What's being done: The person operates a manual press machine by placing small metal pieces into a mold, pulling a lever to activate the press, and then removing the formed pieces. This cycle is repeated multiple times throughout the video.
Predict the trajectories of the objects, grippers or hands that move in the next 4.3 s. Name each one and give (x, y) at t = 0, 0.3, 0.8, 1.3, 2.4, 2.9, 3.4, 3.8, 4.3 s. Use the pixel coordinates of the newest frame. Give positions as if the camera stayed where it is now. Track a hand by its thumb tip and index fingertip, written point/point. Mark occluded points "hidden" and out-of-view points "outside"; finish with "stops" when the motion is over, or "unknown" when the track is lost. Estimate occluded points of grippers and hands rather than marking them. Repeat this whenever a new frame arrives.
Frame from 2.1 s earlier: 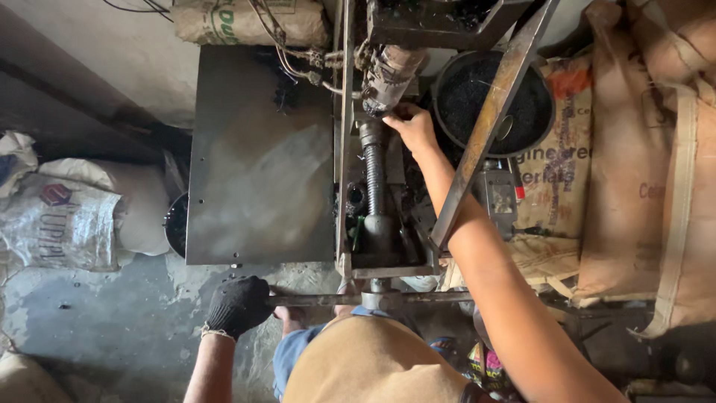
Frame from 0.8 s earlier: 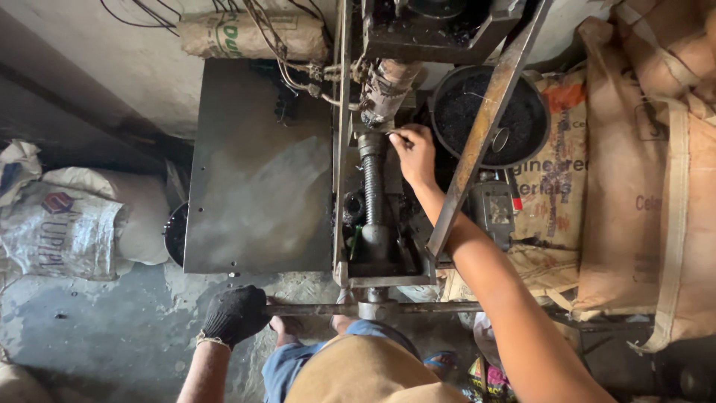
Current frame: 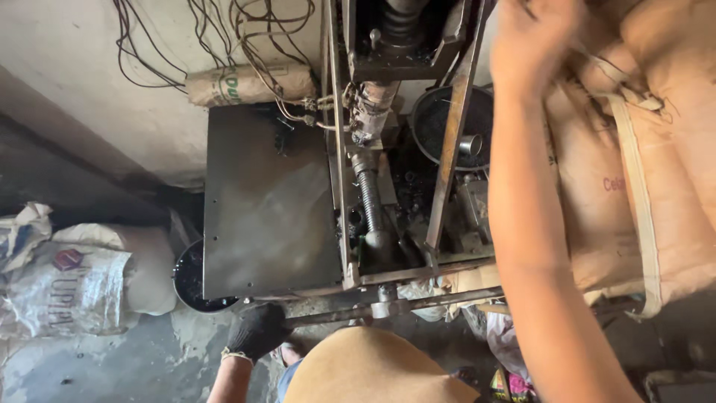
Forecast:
long steel screw handle bar: (386, 308) (397, 306) (422, 316) (404, 312) (414, 318) (448, 317) stops
metal mold half with guide pins: (358, 150) (358, 150) (358, 150) (358, 150) (358, 150) (351, 155) (311, 169) (253, 227) (244, 248)
square metal mold plate with round cavities: (359, 144) (359, 144) (359, 144) (359, 144) (359, 144) (337, 152) (312, 161) (254, 218) (243, 239)
left hand: (289, 327)/(277, 327) (289, 326)/(279, 325) (302, 328)/(294, 330) (276, 288)/(280, 280) (285, 246)/(288, 237) (335, 145)/(319, 133) (304, 167)/(299, 147) (242, 232)/(236, 201) (234, 256)/(221, 229)
right hand: outside (562, 228)/(571, 226) (598, 267)/(574, 274) (314, 319)/(317, 320) (491, 241)/(498, 246) (377, 149)/(377, 149) stops

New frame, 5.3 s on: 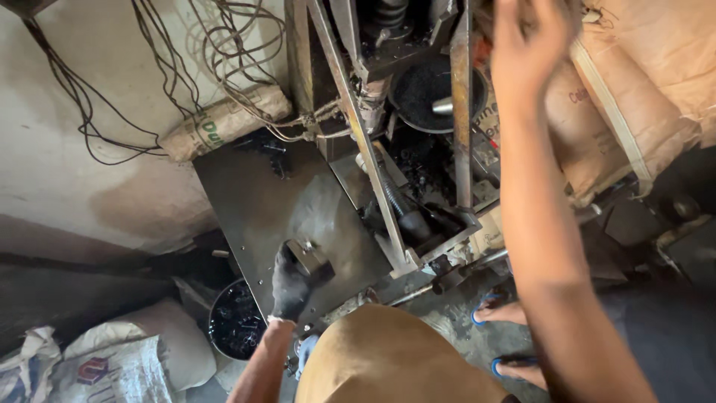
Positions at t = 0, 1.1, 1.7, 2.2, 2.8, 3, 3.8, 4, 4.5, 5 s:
metal mold half with guide pins: (302, 261) (311, 264) (287, 288) (292, 283) (292, 281) (291, 283) (296, 269) (303, 254) (332, 162) (347, 150)
square metal mold plate with round cavities: (317, 263) (327, 250) (327, 250) (327, 250) (324, 255) (325, 257) (311, 269) (317, 258) (344, 165) (347, 145)
thin metal pick: hidden (375, 278) hidden hidden hidden hidden hidden hidden (420, 204) (421, 205)
black molded plastic ring cluster: hidden hidden (310, 265) (326, 233) (259, 164) stops
left hand: (331, 271)/(306, 247) (326, 283)/(294, 241) (308, 306)/(270, 262) (314, 308)/(261, 268) (311, 301)/(269, 267) (309, 301)/(270, 270) (322, 289)/(284, 268) (323, 263)/(296, 250) (345, 177)/(326, 164) (343, 161)/(333, 153)
right hand: outside (385, 278)/(383, 273) (304, 280)/(308, 273) (350, 235)/(344, 232) (347, 264)/(317, 238) (349, 250)/(307, 237) (319, 293)/(312, 247) (397, 249)/(397, 241) (426, 217)/(427, 209) (422, 215)/(425, 211)

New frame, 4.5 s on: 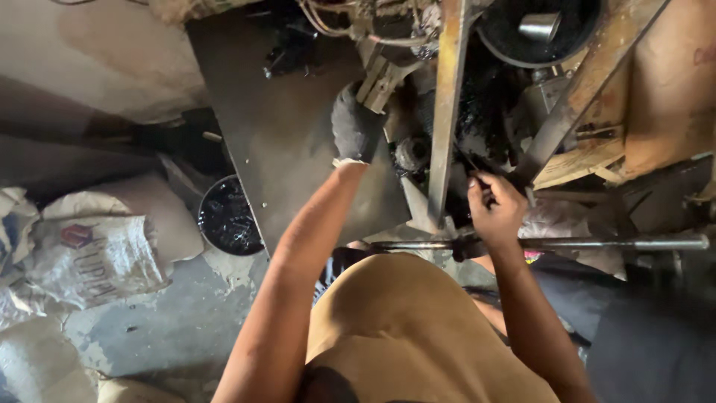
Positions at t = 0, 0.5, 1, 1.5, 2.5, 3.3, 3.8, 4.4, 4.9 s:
long steel screw handle bar: (531, 243) (531, 243) (531, 243) (515, 226) (500, 216) (476, 241) (449, 244) (425, 228) (417, 228)
metal mold half with guide pins: (374, 83) (394, 69) (401, 59) (412, 68) stops
square metal mold plate with round cavities: (386, 88) (393, 61) (402, 61) (411, 61) stops
red-tipped switch lever: hidden hidden hidden (570, 94) (570, 94) (570, 94) (570, 94) (570, 94) (549, 91)
left hand: (383, 104)/(363, 82) (384, 82)/(373, 67) (402, 69)/(390, 67) (350, 164)/(350, 145) (311, 226)/(312, 211) (372, 273)/(362, 270) (361, 300)/(342, 293) (380, 261)/(375, 260) (379, 270)/(374, 268)
right hand: (473, 180)/(477, 172) (469, 177)/(474, 174) (472, 172)/(478, 169) (559, 242)/(568, 231) (533, 240)/(529, 241) (637, 187)/(643, 178) (597, 176)/(586, 172) (608, 157)/(612, 147) (548, 94)/(549, 83)

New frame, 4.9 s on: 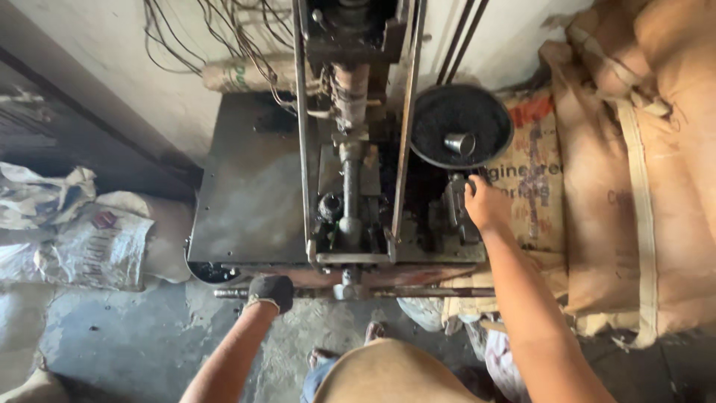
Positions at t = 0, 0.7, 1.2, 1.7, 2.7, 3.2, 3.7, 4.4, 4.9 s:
long steel screw handle bar: (356, 292) (361, 296) (360, 295) (362, 295) (364, 292) (365, 301) (372, 281) (376, 283) (386, 293)
red-tipped switch lever: (472, 186) (475, 184) (477, 186) (477, 184) (483, 185) (486, 182) (504, 199) stops
left hand: (286, 294)/(285, 294) (300, 300)/(289, 300) (299, 298)/(288, 298) (300, 297)/(289, 297) (303, 297)/(292, 297) (300, 294)/(292, 295) (303, 286)/(298, 284) (281, 288)/(272, 281) (273, 289)/(267, 286)
right hand: (468, 186)/(472, 179) (467, 185)/(468, 181) (469, 185)/(471, 180) (471, 184)/(471, 178) (477, 182)/(476, 178) (491, 170)/(489, 165) (491, 222)/(499, 217) (508, 222)/(512, 216) (497, 197)/(495, 191)

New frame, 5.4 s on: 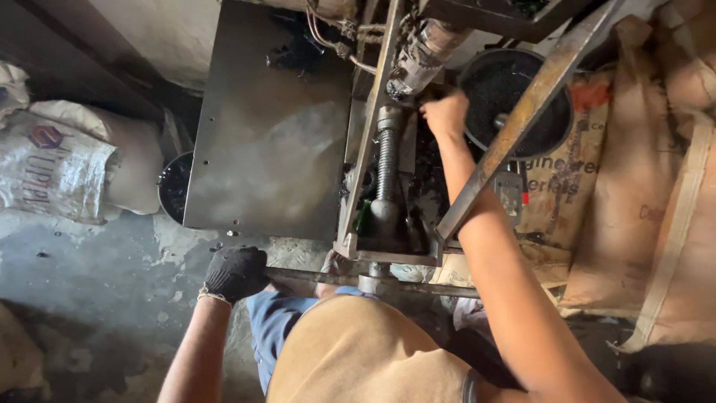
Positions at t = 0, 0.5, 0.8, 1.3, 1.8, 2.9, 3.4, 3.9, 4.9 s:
long steel screw handle bar: (378, 284) (381, 274) (388, 276) (399, 285) (395, 281) (410, 288) stops
metal mold half with guide pins: (395, 104) (395, 104) (395, 104) (395, 104) (395, 104) (395, 104) (352, 115) (306, 126) (262, 147)
square metal mold plate with round cavities: (381, 94) (381, 94) (381, 94) (381, 94) (381, 94) (381, 94) (346, 104) (307, 115) (269, 144)
left hand: (264, 275)/(258, 268) (269, 267)/(258, 262) (271, 266)/(260, 264) (290, 265)/(287, 264) (259, 221)/(267, 213) (305, 178)/(310, 169) (380, 95)/(359, 70) (289, 128)/(284, 95) (244, 165)/(250, 103)
right hand: (427, 94)/(428, 94) (567, 119)/(564, 130) (544, 260)/(583, 276) (591, 304)/(573, 308) (294, 260)/(300, 258) (485, 214)/(482, 210) (418, 113)/(413, 119) (407, 154)/(412, 148) (380, 200)/(384, 201)

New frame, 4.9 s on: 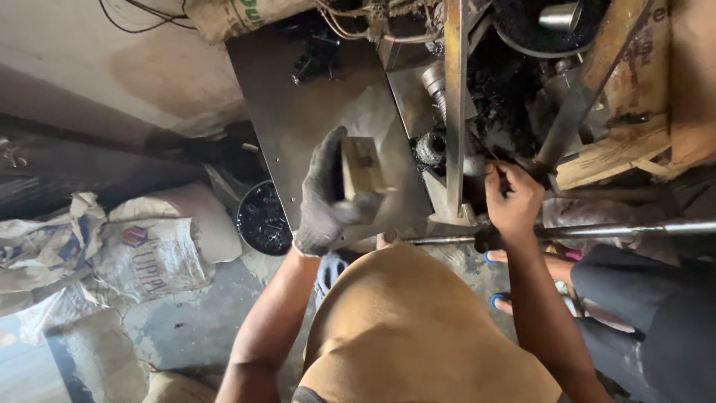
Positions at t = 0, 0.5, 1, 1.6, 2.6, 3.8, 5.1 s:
metal mold half with guide pins: (358, 170) (369, 178) (324, 210) (323, 204) (323, 213) (326, 217) (341, 191)
square metal mold plate with round cavities: (370, 166) (382, 187) (352, 181) (352, 181) (352, 181) (352, 181) (348, 199)
thin metal pick: (488, 153) (489, 153) (382, 191) hidden hidden hidden hidden
black molded plastic ring cluster: hidden hidden hidden (337, 197) (294, 58) stops
left hand: (377, 200)/(341, 137) (382, 200)/(378, 145) (343, 226)/(303, 183) (336, 234)/(297, 186) (336, 237)/(298, 188) (338, 236)/(295, 191) (353, 204)/(324, 187)
right hand: (490, 166)/(493, 165) (490, 165)/(493, 163) (389, 196)/(387, 190) (346, 193)/(347, 191) (417, 44)/(421, 49) (280, 183)/(266, 168) (464, 205)/(467, 184)

